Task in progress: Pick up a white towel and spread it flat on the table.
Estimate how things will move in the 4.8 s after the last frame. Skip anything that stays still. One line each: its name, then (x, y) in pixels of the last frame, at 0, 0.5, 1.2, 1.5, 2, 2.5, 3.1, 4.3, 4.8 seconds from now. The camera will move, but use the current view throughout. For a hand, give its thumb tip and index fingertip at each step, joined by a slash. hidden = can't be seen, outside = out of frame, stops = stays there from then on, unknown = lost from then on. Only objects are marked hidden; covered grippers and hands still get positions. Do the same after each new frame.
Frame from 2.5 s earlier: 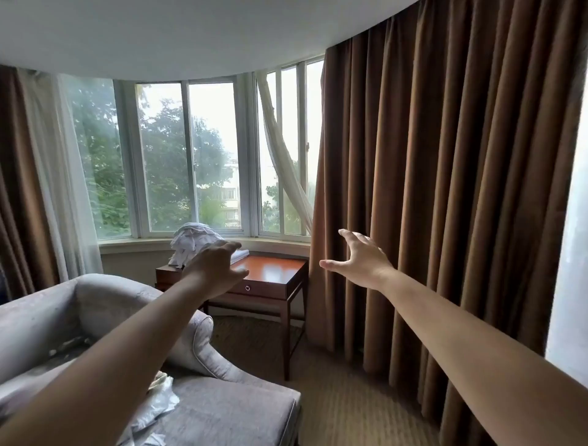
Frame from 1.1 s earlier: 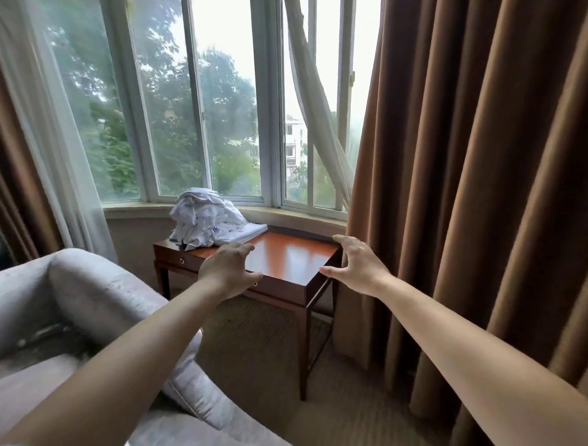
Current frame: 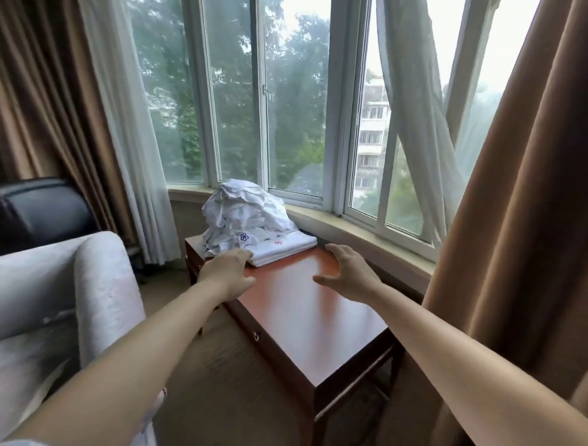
small white towel with blue flower emblem: (241, 191) (241, 191) (241, 191) (241, 191) (236, 190) (240, 193) (240, 184) (245, 185) (260, 180)
left hand: (254, 276)/(252, 251) (225, 234)/(226, 221) (214, 204)/(216, 198) (216, 201)/(219, 194) (218, 184)/(224, 180) (222, 186)/(226, 184) (220, 168)/(222, 171) (223, 171)/(228, 169) (235, 167)/(241, 160)
right hand: (314, 277)/(326, 244) (269, 233)/(278, 215) (239, 202)/(245, 191) (240, 198)/(246, 189) (232, 186)/(240, 179) (235, 179)/(239, 181) (234, 170)/(242, 161) (228, 181)/(243, 174) (252, 167)/(255, 162)

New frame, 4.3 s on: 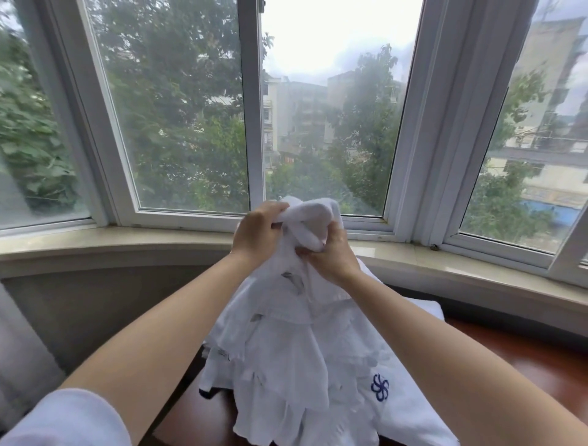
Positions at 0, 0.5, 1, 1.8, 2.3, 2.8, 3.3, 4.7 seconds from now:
small white towel with blue flower emblem: (303, 237) (358, 224) (417, 269) outside outside outside outside outside
left hand: (274, 221)/(285, 211) (339, 208)/(344, 182) (425, 255)/(417, 249) outside outside outside outside outside
right hand: (297, 247)/(323, 218) (391, 203)/(390, 186) (470, 235)/(461, 228) outside outside outside outside outside

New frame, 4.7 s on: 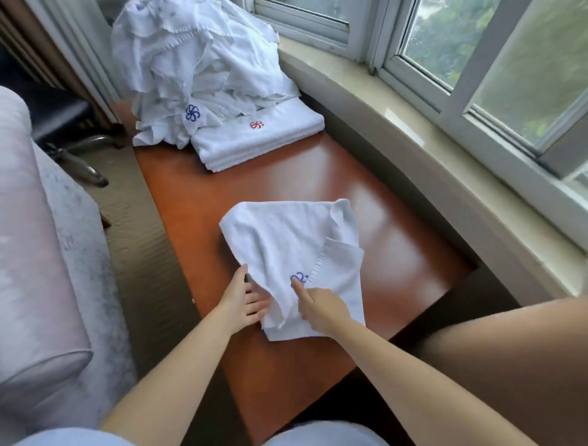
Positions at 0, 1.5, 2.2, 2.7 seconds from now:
small white towel with blue flower emblem: (292, 260) (301, 265) (304, 273) (303, 270)
left hand: (251, 265)/(264, 285) (279, 294)/(276, 294) (263, 303)/(263, 294) (286, 273)/(286, 270)
right hand: (291, 282)/(303, 312) (352, 320)/(367, 307) (376, 290)/(410, 285) (334, 296)/(340, 303)

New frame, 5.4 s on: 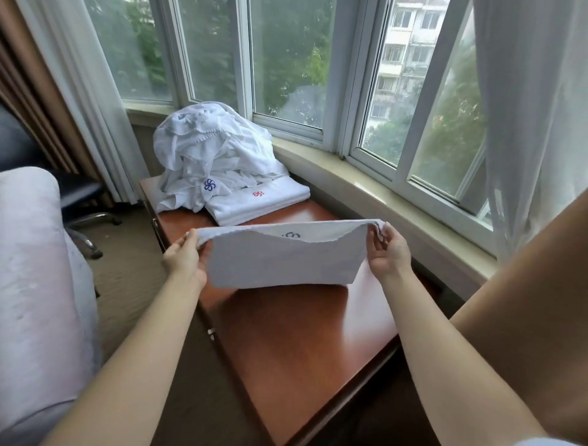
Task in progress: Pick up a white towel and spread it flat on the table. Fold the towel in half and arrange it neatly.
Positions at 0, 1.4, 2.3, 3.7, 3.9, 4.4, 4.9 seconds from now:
small white towel with blue flower emblem: (287, 253) (287, 286) (286, 291) (284, 289) (285, 289) (286, 287) (278, 231)
left hand: (196, 231)/(197, 234) (236, 323)/(228, 327) (232, 260)/(228, 264) (249, 292)/(239, 283) (233, 288)/(216, 286) (241, 279)/(235, 281) (206, 221)/(192, 229)
right hand: (379, 225)/(377, 226) (355, 304)/(363, 306) (282, 276)/(279, 271) (337, 282)/(349, 277) (343, 277)/(349, 276) (326, 261)/(330, 260) (351, 211)/(358, 212)

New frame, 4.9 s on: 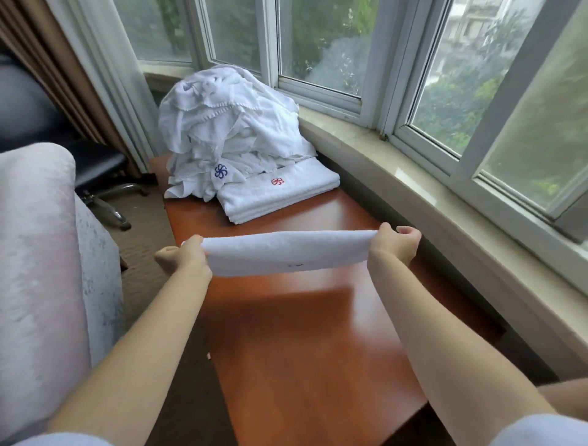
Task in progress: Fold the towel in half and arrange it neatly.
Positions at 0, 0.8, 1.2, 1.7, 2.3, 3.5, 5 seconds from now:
small white towel with blue flower emblem: (289, 251) (293, 299) (292, 284) (291, 289) (286, 294) (198, 247) (253, 171)
left hand: (200, 235)/(183, 245) (233, 323)/(214, 324) (228, 282)/(225, 284) (217, 318)/(217, 322) (225, 320)/(221, 319) (174, 213)/(179, 207) (268, 137)/(266, 136)
right hand: (390, 229)/(400, 229) (365, 303)/(374, 301) (359, 249)/(358, 253) (368, 292)/(365, 298) (351, 295)/(355, 293) (253, 224)/(270, 221) (270, 168)/(283, 175)

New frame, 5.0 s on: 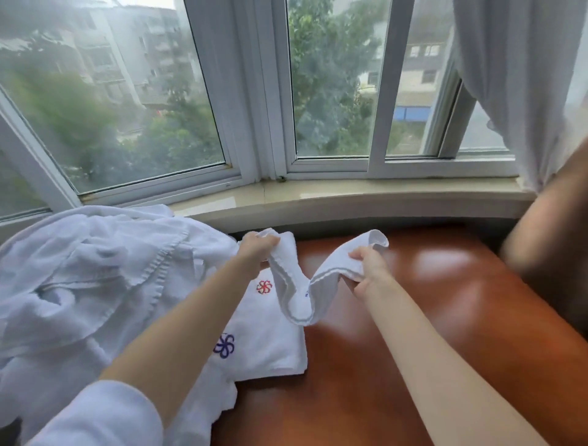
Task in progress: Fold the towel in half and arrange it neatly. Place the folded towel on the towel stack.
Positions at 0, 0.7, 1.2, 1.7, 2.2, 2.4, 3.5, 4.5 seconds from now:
small white towel with blue flower emblem: (308, 285) (252, 238) (254, 270) (251, 281) (261, 286) (259, 300) stops
white towel with small label: hidden hidden hidden hidden hidden hidden (66, 283) (0, 310)
left hand: (277, 241)/(279, 241) (244, 190)/(260, 188) (248, 267)/(263, 261) (246, 302)/(260, 290) (245, 317)/(266, 297) (241, 309)/(257, 301) (104, 257)/(104, 250) outside/(3, 247)
right hand: (345, 258)/(347, 255) (269, 266)/(283, 255) (262, 316)/(282, 313) (247, 337)/(269, 340) (212, 359)/(200, 346) (247, 345)/(235, 339) (176, 305)/(176, 293) (16, 270)/(42, 256)

